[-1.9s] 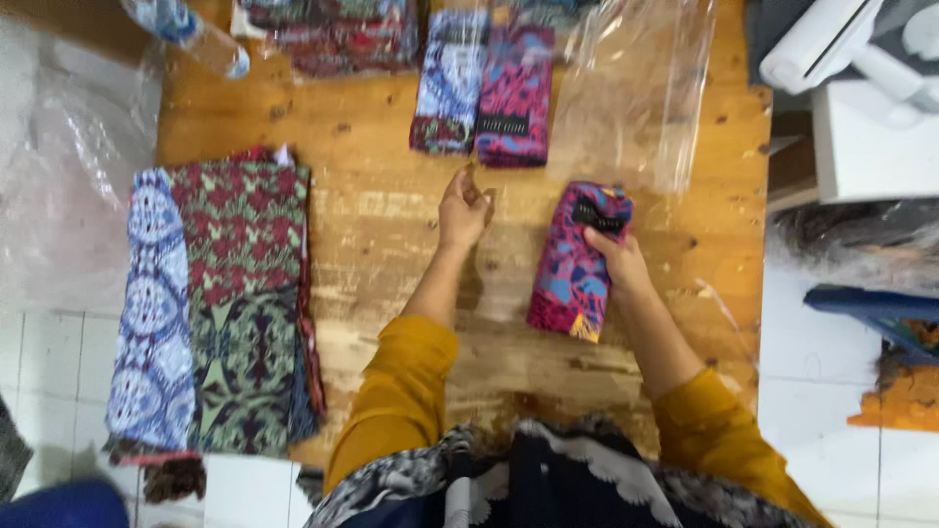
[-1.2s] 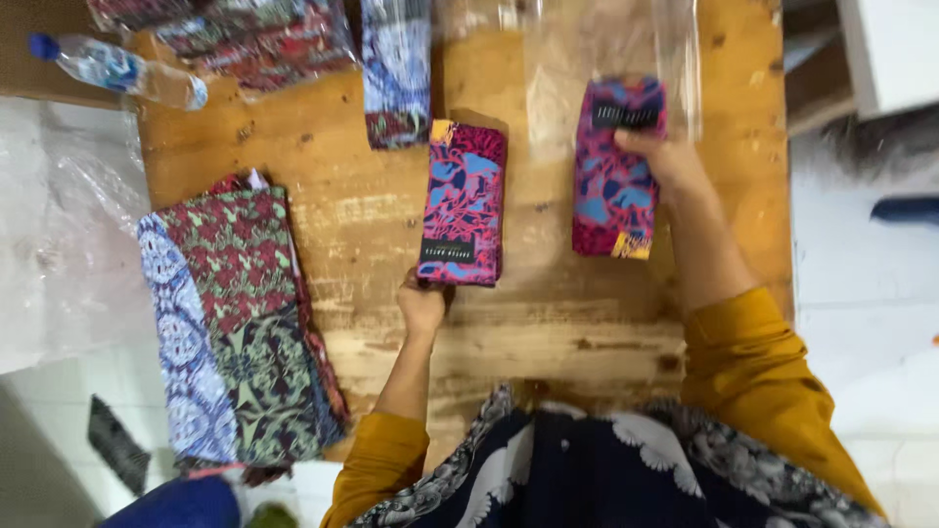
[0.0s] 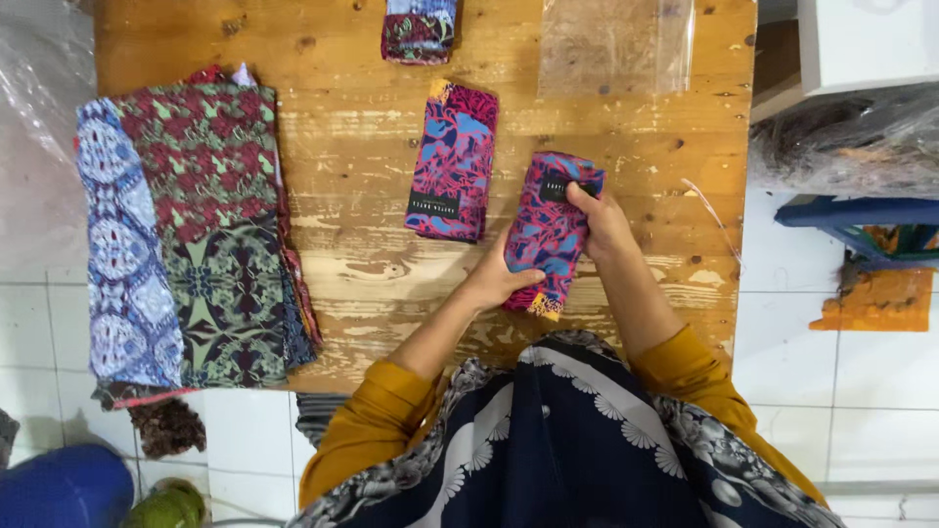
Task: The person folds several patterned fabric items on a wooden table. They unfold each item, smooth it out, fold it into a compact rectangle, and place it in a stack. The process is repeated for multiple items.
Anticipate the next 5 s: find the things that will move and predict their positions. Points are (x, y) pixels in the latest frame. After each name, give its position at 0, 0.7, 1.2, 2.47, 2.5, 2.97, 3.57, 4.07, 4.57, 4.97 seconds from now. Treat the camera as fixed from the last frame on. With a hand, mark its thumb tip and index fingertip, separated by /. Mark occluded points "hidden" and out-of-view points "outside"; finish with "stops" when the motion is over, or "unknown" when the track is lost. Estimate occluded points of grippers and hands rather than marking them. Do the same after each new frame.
folded pink and blue patterned bundle: (552, 235) (582, 190) (546, 178) (539, 150) (537, 148) (528, 136) (433, 236) stops
folded pink and blue patterned bundle with label: (452, 161) (452, 161) (452, 161) (470, 162) (471, 158) (484, 141) (458, 156) stops
orange, teal and rust patchwork bag: hidden hidden hidden hidden hidden hidden hidden hidden (242, 334) (282, 345)
light blue, maroon and green patchwork bag: (188, 238) (188, 238) (188, 238) (188, 238) (188, 238) (188, 238) (157, 314) (108, 334) (127, 331) (154, 327)
navy, black and white patterned bag: (295, 323) (295, 323) (295, 323) (295, 323) (295, 323) (295, 323) (222, 354) (133, 400) (114, 375) (174, 390)
left hand: (549, 274)/(533, 215) (518, 222)/(564, 225) (535, 220)/(526, 204) (461, 204)/(433, 169) (464, 204)/(436, 169) (478, 188)/(449, 152) (268, 334)/(259, 330) (215, 318)/(214, 311) (210, 370)/(238, 368) (210, 359)/(226, 349)
right hand: (567, 189)/(560, 177) (598, 134)/(571, 136) (625, 100)/(580, 111) (513, 190)/(513, 146) (514, 189)/(513, 144) (528, 173)/(528, 128) (344, 290)/(344, 284) (292, 293)/(303, 291) (209, 275)/(215, 280) (256, 287)/(255, 287)

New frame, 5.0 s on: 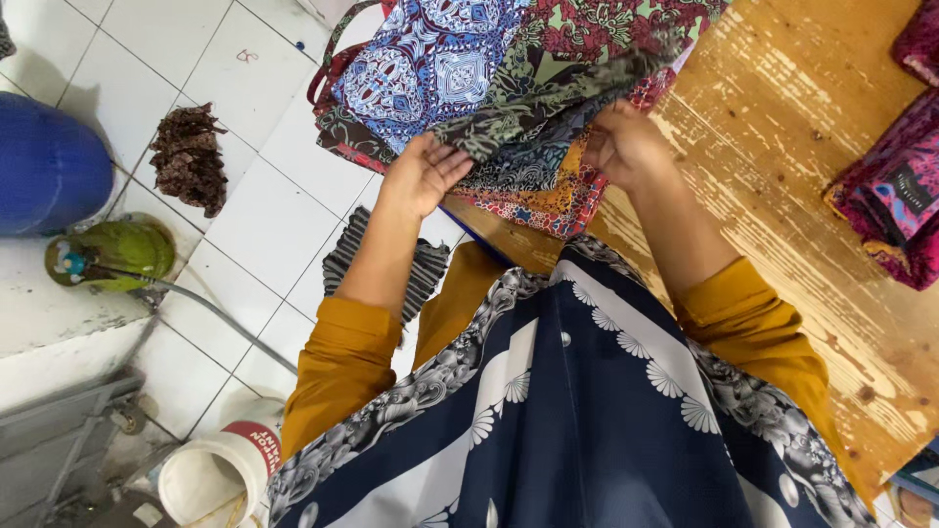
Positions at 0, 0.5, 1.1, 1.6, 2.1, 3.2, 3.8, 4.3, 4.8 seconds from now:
orange, teal and rust patchwork bag: (550, 191) (549, 194) (548, 199) (546, 174) (543, 139) outside outside outside hidden
light blue, maroon and green patchwork bag: (506, 66) (513, 85) (524, 39) (516, 56) (493, 19) outside (558, 43) (515, 21) (515, 21)
navy, black and white patterned bag: (528, 158) (574, 177) (522, 153) (551, 198) (545, 83) outside (598, 83) (566, 152) (566, 152)
left hand: (428, 137)/(444, 142) (453, 191)/(465, 195) (436, 133)/(467, 149) (440, 141)/(460, 140) (391, 4)/outside outside (497, 192)/(513, 198) (737, 174)/(733, 152) (732, 272)/(747, 276)
right hand: (594, 116)/(601, 116) (594, 138)/(598, 136) (589, 143)/(591, 143) (572, 163)/(566, 147) (589, 64)/(579, 35) outside outside unknown

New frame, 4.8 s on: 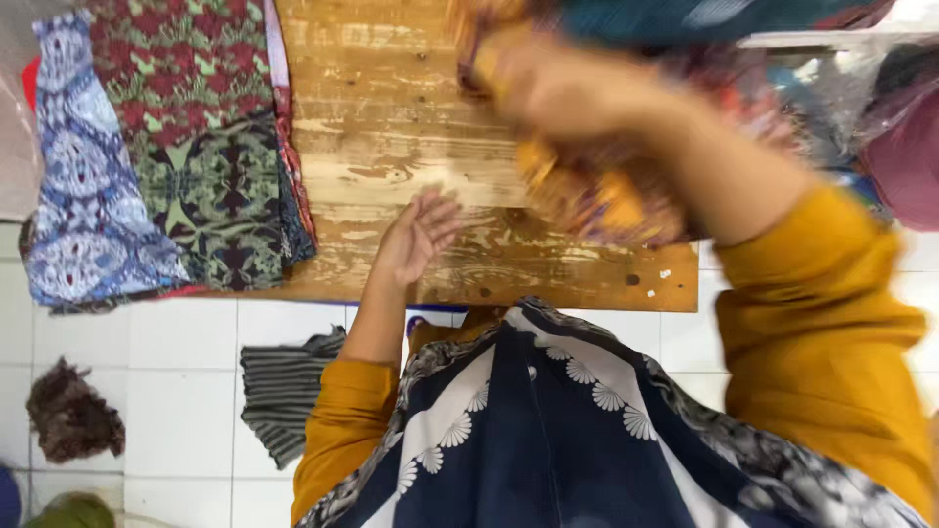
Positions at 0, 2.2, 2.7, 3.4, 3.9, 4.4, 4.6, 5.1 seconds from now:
orange, teal and rust patchwork bag: hidden outside (128, 108) (103, 110) (115, 84) (91, 70) (82, 75) (76, 91)
light blue, maroon and green patchwork bag: (161, 154) (161, 154) (161, 154) (161, 154) (161, 154) (213, 116) (200, 122) (209, 116)
navy, black and white patterned bag: (295, 220) (295, 220) (295, 220) hidden hidden (260, 166) (257, 171) (269, 186)

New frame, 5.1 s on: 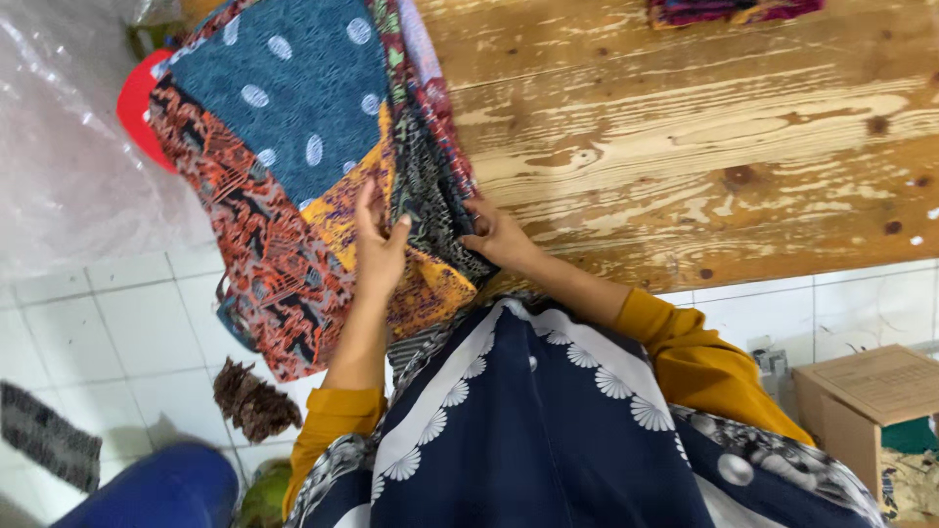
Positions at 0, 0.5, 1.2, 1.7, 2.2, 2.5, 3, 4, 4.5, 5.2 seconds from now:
orange, teal and rust patchwork bag: (301, 183) (294, 174) (270, 163) (257, 154) (246, 173) (260, 196) (231, 208) (205, 225) (187, 281) (340, 190)
light blue, maroon and green patchwork bag: (406, 161) (406, 160) (336, 118) (325, 113) (321, 113) (346, 187) (317, 215) (289, 255) (311, 288) (446, 6)
navy, black and white patterned bag: (445, 205) (431, 189) (381, 207) (359, 208) (371, 211) (412, 200) (433, 202) (388, 237) (381, 283) (489, 210)
red mosaic patterned bag: (448, 139) (448, 139) (452, 165) (416, 169) (430, 163) (412, 172) (412, 172) hidden hidden hidden
left hand: (408, 214)/(373, 176) (412, 225)/(394, 201) (339, 229)/(316, 194) (325, 232)/(321, 208) (327, 232)/(322, 208) (336, 245)/(323, 211) (295, 260)/(282, 212) (254, 266)/(253, 215) (272, 278)/(258, 202) (460, 273)/(450, 239)
right hand: (466, 242)/(466, 205) (446, 273)/(421, 240) (471, 244)/(472, 233) (442, 271)/(412, 247) (479, 249)/(480, 233) (475, 226)/(472, 214) (493, 224)/(483, 216) (375, 272)/(364, 249) (328, 236)/(288, 213) (488, 165)/(483, 145)

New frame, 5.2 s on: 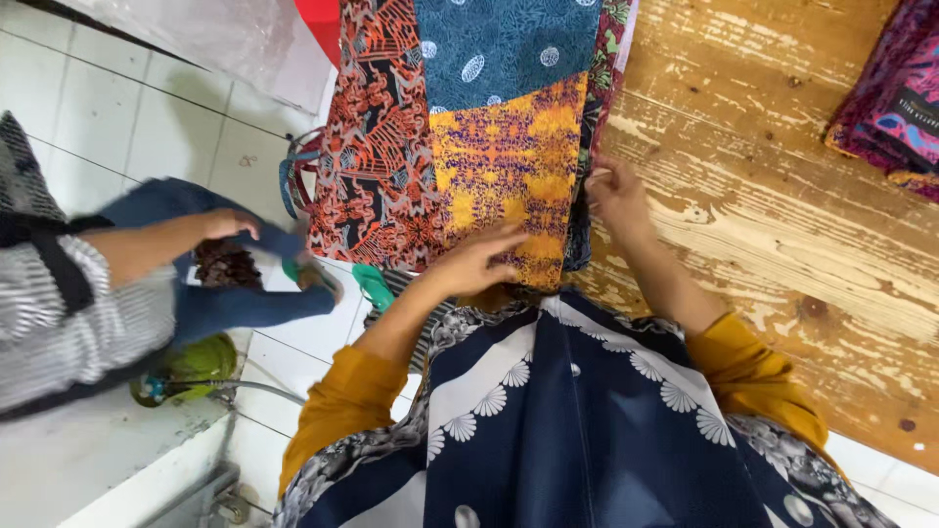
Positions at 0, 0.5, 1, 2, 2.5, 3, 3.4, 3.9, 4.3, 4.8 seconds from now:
folded pink and blue patterned bundle with label: (902, 95) (902, 95) (902, 95) (902, 95) outside outside outside outside outside outside
orange, teal and rust patchwork bag: (455, 132) (454, 119) (454, 79) (496, 69) stops
left hand: (510, 267)/(517, 232) (391, 223)/(361, 221) (384, 213)/(348, 208) (500, 213)/(481, 199) outside outside outside outside/(935, 26) outside outside
right hand: (590, 185)/(593, 165) (563, 194)/(570, 191) (569, 103)/(585, 93) outside outside outside outside outside outside outside

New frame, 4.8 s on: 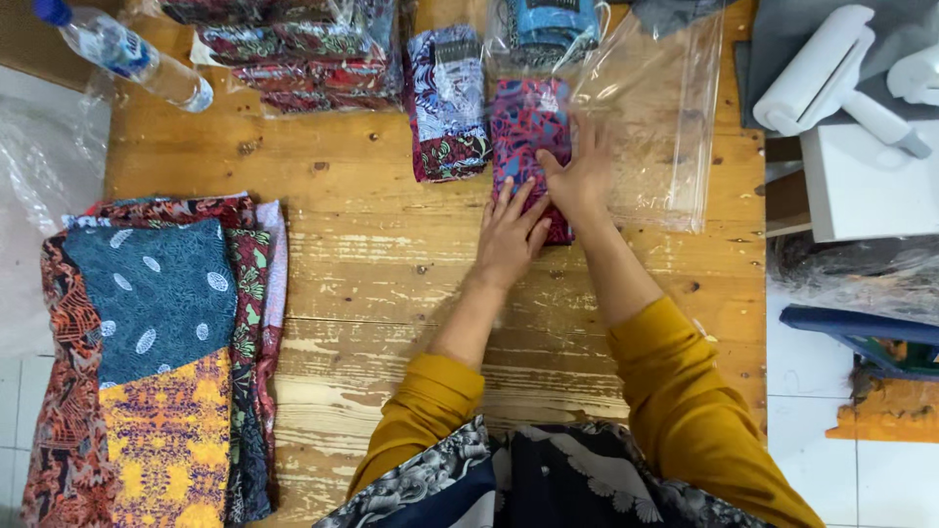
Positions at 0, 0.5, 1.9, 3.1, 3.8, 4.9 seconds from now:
folded pink and blue patterned bundle: (531, 158) (534, 163) (490, 242) (490, 242) hidden hidden
folded pink and blue patterned bundle with label: (530, 176) (533, 181) (496, 243) (496, 243) hidden hidden
orange, teal and rust patchwork bag: (132, 374) (132, 374) (167, 381) (246, 424) (441, 423) (474, 430)
left hand: (549, 227)/(548, 201) (552, 227)/(547, 196) (235, 492)/(230, 484) outside/(257, 514) (321, 499)/(303, 471) (352, 300)/(338, 287)
right hand: (542, 161)/(566, 122) (511, 155)/(505, 107) (312, 320)/(318, 311) (418, 332)/(434, 309) (589, 400)/(615, 383) (590, 304)/(585, 294)

